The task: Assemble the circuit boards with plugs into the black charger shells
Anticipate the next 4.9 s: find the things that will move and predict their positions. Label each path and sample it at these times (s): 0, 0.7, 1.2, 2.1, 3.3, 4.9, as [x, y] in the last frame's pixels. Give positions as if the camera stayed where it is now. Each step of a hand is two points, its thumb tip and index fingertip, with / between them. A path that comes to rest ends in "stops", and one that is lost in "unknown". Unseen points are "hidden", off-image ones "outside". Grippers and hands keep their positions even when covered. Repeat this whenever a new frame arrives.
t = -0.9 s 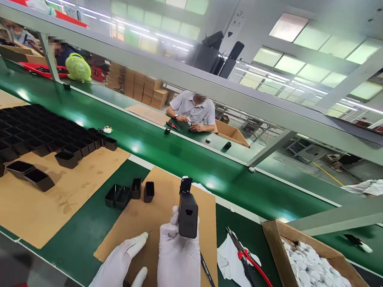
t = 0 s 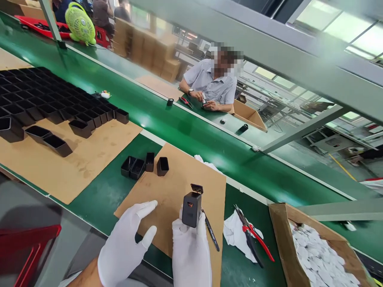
black charger shell: [191, 210] [170, 222] [183, 212] [183, 212] [190, 228] [141, 208]
red and black pliers: [248, 229] [248, 229] [246, 231] [226, 251] [223, 253] [217, 196]
circuit board with plug: [196, 192] [174, 220] [189, 213] [189, 212] [200, 218] [181, 184]
left hand: [149, 224]/[155, 204] [170, 229]/[171, 213] [186, 220]/[184, 210] [186, 217]/[188, 211] [193, 232]/[190, 215] [139, 218]/[148, 196]
right hand: [182, 224]/[181, 211] [187, 234]/[191, 221] [230, 230]/[234, 231] [228, 251]/[238, 267] [222, 254]/[227, 266] [217, 199]/[222, 213]

